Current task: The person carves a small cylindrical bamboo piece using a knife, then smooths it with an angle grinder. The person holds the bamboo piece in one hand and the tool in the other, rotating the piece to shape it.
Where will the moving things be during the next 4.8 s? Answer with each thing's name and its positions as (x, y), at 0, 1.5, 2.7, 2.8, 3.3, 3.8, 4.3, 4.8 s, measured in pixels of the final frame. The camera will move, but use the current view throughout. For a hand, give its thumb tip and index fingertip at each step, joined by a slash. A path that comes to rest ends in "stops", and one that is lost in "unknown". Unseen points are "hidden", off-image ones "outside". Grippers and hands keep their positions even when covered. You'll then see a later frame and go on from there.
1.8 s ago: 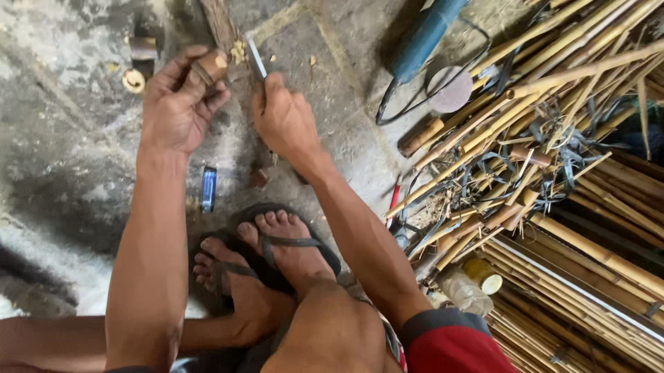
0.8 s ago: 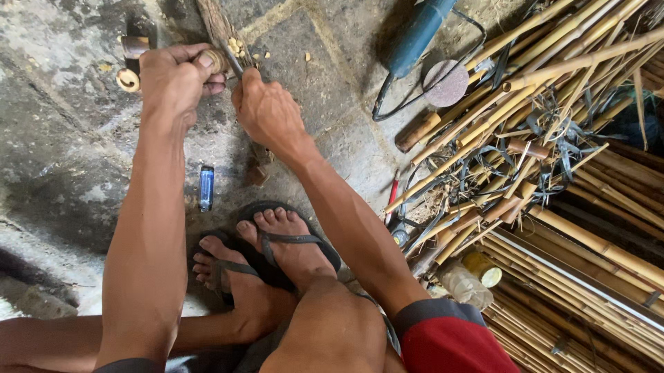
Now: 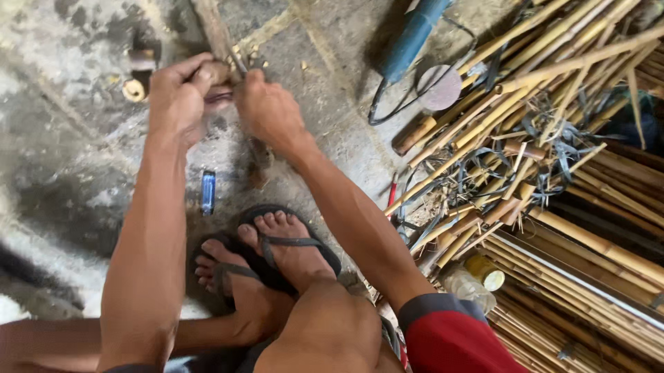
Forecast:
short bamboo cylinder: (214, 74) (206, 67) (206, 60) stops
left hand: (216, 73)/(214, 55) (210, 64)/(202, 64) (219, 53)/(215, 50) (219, 57)/(212, 50) (216, 52)/(216, 50) (218, 61)/(220, 57) (214, 53)/(213, 47) (212, 57)/(213, 73)

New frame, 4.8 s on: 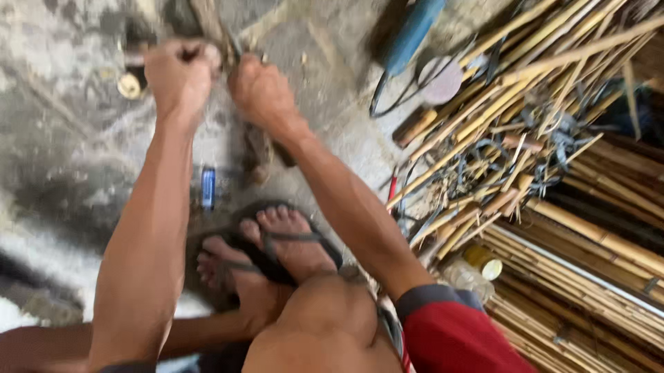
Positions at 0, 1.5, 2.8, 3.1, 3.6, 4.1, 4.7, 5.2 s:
carving knife with dark handle: (259, 99) (298, 126) (255, 107) (258, 105) (256, 104) (257, 103) (248, 102) (248, 104)
short bamboo cylinder: (201, 55) (125, 85) (108, 121) stops
short bamboo cylinder: (258, 174) (258, 174) (204, 54) (207, 49) (203, 51) (200, 50) stops
left hand: (210, 52)/(212, 69) (127, 90)/(120, 68) (220, 59)/(209, 33) (222, 53)/(203, 36) (218, 48)/(206, 45) (216, 50)/(202, 38) (216, 43)/(202, 40) (211, 51)/(200, 42)
right hand: (243, 68)/(244, 80) (286, 107)/(290, 118) (236, 85)/(243, 97) (239, 85)/(246, 100) (238, 86)/(248, 95) (238, 79)/(244, 96) (229, 76)/(234, 90) (229, 78)/(230, 89)

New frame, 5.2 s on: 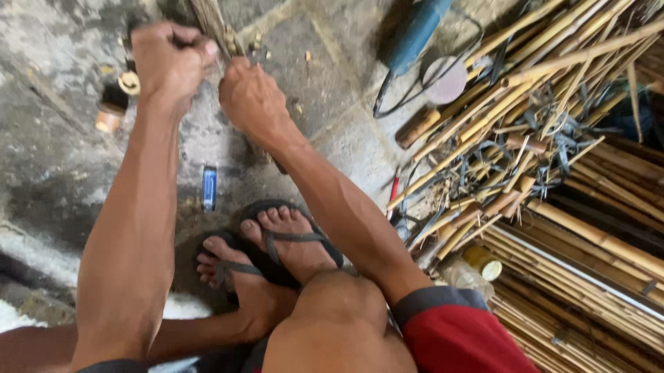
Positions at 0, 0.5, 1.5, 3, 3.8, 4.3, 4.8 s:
carving knife with dark handle: (253, 102) (254, 93) (264, 98) (271, 100) (265, 104) (261, 102) (259, 96)
short bamboo cylinder: (201, 48) (211, 45) (213, 51) stops
left hand: (217, 47)/(206, 38) (226, 45)/(214, 33) (221, 49)/(215, 40) (227, 49)/(221, 42) (225, 47)/(220, 52) (225, 42)/(215, 41) (221, 45)/(218, 48)
right hand: (235, 75)/(235, 86) (243, 72)/(239, 78) (247, 81)/(250, 89) (252, 80)/(249, 96) (247, 83)/(251, 97) (244, 83)/(250, 90) (247, 76)/(244, 82)

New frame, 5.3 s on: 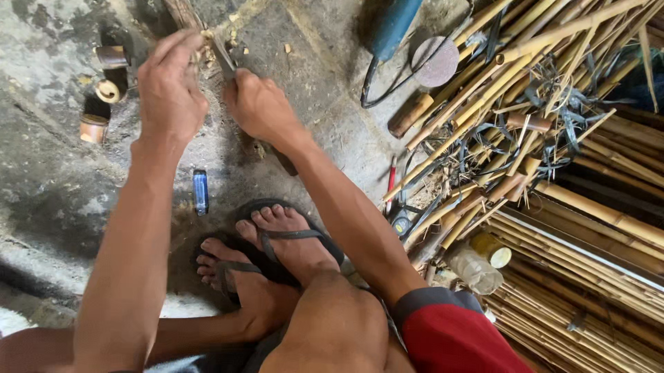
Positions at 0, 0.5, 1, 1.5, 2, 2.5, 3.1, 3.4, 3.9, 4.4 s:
carving knife with dark handle: (253, 105) (246, 108) (244, 102) (244, 103) (241, 103) (241, 104) (236, 103) (241, 106) (241, 111) (245, 104)
left hand: (182, 64)/(197, 37) (201, 56)/(192, 39) (207, 58)/(186, 31) (204, 56)/(191, 38) (203, 50)/(190, 47) (195, 50)/(179, 52) (195, 52)/(180, 51) (192, 52)/(174, 61) (196, 53)/(182, 61) (194, 52)/(188, 52)
right hand: (231, 84)/(232, 100) (226, 94)/(235, 102) (223, 82)/(232, 90) (225, 83)/(232, 93) (223, 83)/(226, 92) (223, 93)/(223, 87) (217, 77)/(222, 84) (221, 82)/(218, 101) (221, 87)/(224, 101) (226, 91)/(223, 102)

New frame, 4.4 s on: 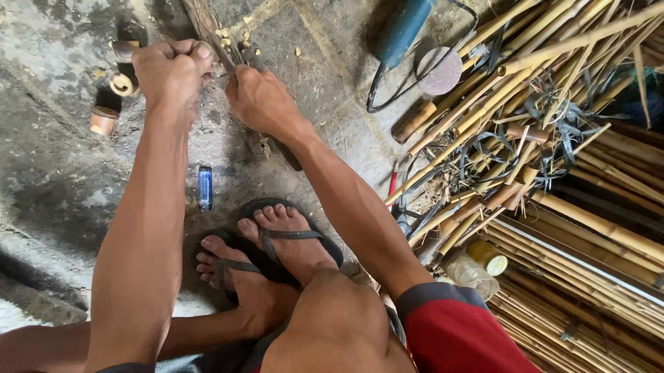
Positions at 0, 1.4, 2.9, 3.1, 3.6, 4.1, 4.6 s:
carving knife with dark handle: (254, 103) (248, 93) (251, 99) (253, 101) (252, 105) (248, 106) (378, 163)
short bamboo cylinder: (201, 56) (175, 70) (196, 54) (198, 54) (198, 53) (200, 57) (156, 77)
left hand: (208, 51)/(202, 51) (171, 60)/(184, 51) (211, 45)/(197, 38) (212, 49)/(200, 39) (211, 44)/(195, 41) (209, 46)/(201, 60) (152, 68)/(145, 51)
right hand: (237, 89)/(233, 100) (235, 67)/(240, 79) (234, 85)/(232, 96) (232, 87)/(232, 96) (232, 81)/(230, 94) (230, 77)/(233, 88) (353, 151)/(364, 130)

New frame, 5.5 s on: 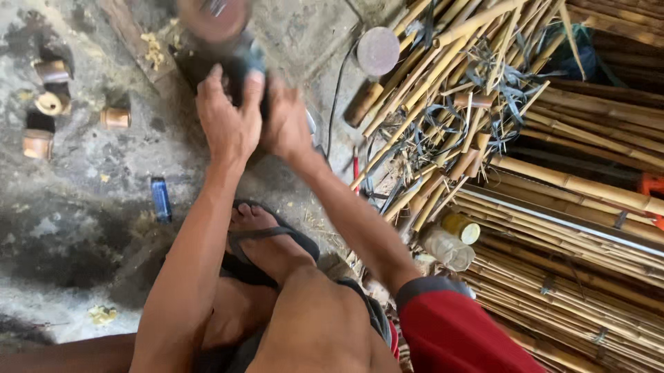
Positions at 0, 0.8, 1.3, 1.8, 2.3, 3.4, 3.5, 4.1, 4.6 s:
carving knife with dark handle: (312, 126) (321, 137) (388, 246) hidden hidden hidden hidden hidden hidden
blue angle grinder: (241, 57) (254, 85) (262, 93) (272, 91) (269, 89) (276, 91) (276, 91) (270, 90) (267, 89)
left hand: (253, 78)/(218, 65) (262, 53)/(196, 36) (278, 71)/(212, 58) (268, 54)/(225, 61) (239, 55)/(234, 62) (264, 45)/(234, 58) (265, 47)/(234, 58) (289, 63)/(214, 57) (281, 63)/(229, 64)
right hand: (256, 108)/(269, 66) (314, 180)/(339, 149) (405, 271)/(404, 270) (204, 20)/(260, 52) (213, 11)/(259, 26) (221, 16)/(262, 20) (221, 15)/(262, 21) (235, 21)/(264, 19) (271, 37)/(275, 51)

